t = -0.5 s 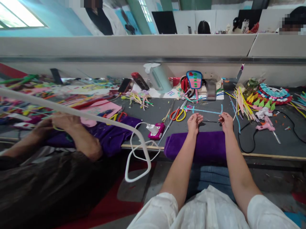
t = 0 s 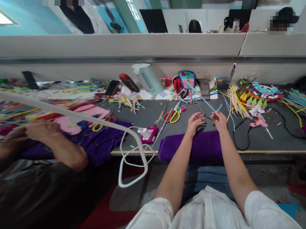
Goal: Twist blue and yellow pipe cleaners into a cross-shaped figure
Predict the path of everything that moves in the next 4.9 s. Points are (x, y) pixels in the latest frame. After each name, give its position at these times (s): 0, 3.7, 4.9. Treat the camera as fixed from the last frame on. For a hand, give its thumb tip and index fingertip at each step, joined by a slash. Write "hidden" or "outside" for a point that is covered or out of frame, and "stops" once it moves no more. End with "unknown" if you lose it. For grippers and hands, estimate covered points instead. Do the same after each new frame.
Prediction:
blue pipe cleaner figure with thin wire: (210, 106) (190, 113) (192, 112)
left hand: (201, 119)/(200, 114) (195, 114)/(198, 113) (195, 113)/(198, 113)
right hand: (216, 113)/(217, 112) (197, 125)/(195, 119) (238, 102)/(241, 102)

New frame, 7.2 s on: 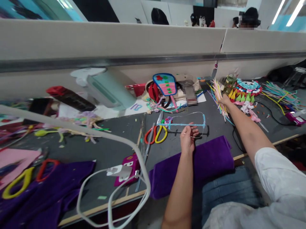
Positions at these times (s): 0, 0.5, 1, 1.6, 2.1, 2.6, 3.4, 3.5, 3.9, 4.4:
blue pipe cleaner figure with thin wire: (186, 125) (186, 124) (190, 124) (189, 123) (186, 124) (183, 125) (182, 118) (181, 117) (178, 118) (178, 118)
long blue pipe cleaner: (227, 115) (230, 112) (233, 110) (267, 91) (226, 140) (229, 134) (227, 113) (224, 109) (218, 108) (217, 106)
left hand: (190, 125)/(192, 124) (190, 125)/(192, 124) (195, 126)/(196, 124) (195, 126)/(196, 123) (191, 125)/(191, 122) (186, 126)/(187, 123) (186, 119)/(187, 117) (184, 118)/(185, 115) stops
right hand: (218, 102)/(222, 97) (225, 118)/(228, 115) (234, 110)/(233, 108) (279, 87)/(272, 89) (223, 108)/(223, 110) (215, 109)/(216, 112) (206, 111)/(204, 112) (205, 112)/(202, 113) (201, 112)/(201, 114) (199, 114)/(199, 113)

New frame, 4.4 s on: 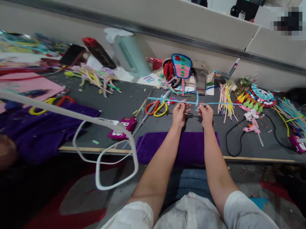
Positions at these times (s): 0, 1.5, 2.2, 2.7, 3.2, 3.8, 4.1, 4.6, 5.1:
blue pipe cleaner figure with thin wire: (179, 101) (197, 102) (196, 103) (194, 101) (189, 97) (189, 97) (189, 99) (192, 98) (191, 101)
long blue pipe cleaner: (220, 104) (230, 95) (228, 91) (232, 96) (217, 99) (219, 100) (220, 101) (218, 98) (231, 114)
left hand: (185, 103)/(186, 101) (180, 103)/(181, 105) (179, 102)/(181, 105) (177, 102)/(180, 104) (175, 104)/(178, 105) stops
right hand: (200, 105)/(201, 105) (215, 103)/(213, 105) (213, 103)/(212, 105) (215, 103)/(213, 101) (210, 106)/(209, 105) (214, 106)/(214, 104) (218, 107)/(217, 105) (212, 104)/(212, 103) (214, 103)/(211, 104)

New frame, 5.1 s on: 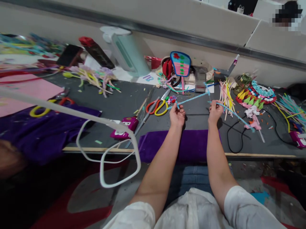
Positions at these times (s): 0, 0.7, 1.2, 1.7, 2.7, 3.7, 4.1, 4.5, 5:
blue pipe cleaner figure with thin wire: (192, 99) (189, 95) (179, 98) (177, 98) (185, 100) (190, 116) (187, 111) (184, 95) (178, 96)
long blue pipe cleaner: (232, 111) (225, 112) (222, 110) (216, 108) (227, 109) (219, 106) (220, 107) (217, 107) (219, 104)
left hand: (176, 103)/(179, 105) (187, 103)/(188, 98) (188, 103)/(187, 98) (183, 102)/(184, 97) (191, 109)/(189, 97) (190, 109)/(197, 107) (192, 110)/(193, 104) (194, 109)/(192, 97) (185, 105)/(187, 99)
right hand: (214, 101)/(212, 101) (205, 102)/(205, 103) (197, 105)/(198, 106) (199, 104)/(199, 104) (205, 102)/(205, 104) (206, 102)/(208, 108) (204, 101)/(205, 105) (201, 102)/(201, 105) (204, 104)/(204, 105)

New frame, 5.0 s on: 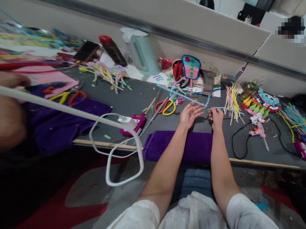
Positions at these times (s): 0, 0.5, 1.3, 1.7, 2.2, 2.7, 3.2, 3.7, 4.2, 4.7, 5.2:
blue pipe cleaner figure with thin wire: (188, 98) (192, 99) (201, 97) (196, 90) (205, 99) (208, 105) (210, 106) stops
long blue pipe cleaner: (227, 109) (224, 108) (229, 112) (229, 112) (228, 109) (225, 100) (226, 100) (229, 99) (222, 93) (218, 104) (226, 103)
left hand: (194, 107)/(196, 101) (195, 109)/(198, 103) (199, 108)/(200, 103) (197, 107)/(198, 103) (201, 110)/(202, 106) (203, 112)/(204, 108) (205, 115)/(205, 111) (205, 115)/(205, 110) (204, 114)/(201, 114) (203, 114)/(202, 112) (202, 114)/(201, 111)
right hand: (211, 107)/(212, 109) (211, 106)/(211, 107) (211, 106)/(212, 108) (214, 105)/(213, 107) (207, 108)/(205, 109) (206, 110)/(205, 113) (205, 111)/(206, 115) (204, 111)/(204, 115) stops

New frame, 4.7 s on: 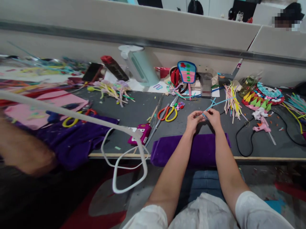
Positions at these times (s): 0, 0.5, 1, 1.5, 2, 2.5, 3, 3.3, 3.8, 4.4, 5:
long blue pipe cleaner: (218, 104) (225, 101) (223, 95) (224, 98) (221, 105) (221, 101) (225, 106) (218, 103) (223, 99) (223, 101) (215, 100)
right hand: (205, 112)/(205, 114) (203, 112)/(203, 115) (202, 113)/(202, 115) (201, 114)/(201, 115) (200, 116)/(198, 118) (201, 116)/(200, 117) (201, 115)/(200, 117) (202, 114)/(201, 115) (203, 114)/(201, 115) stops

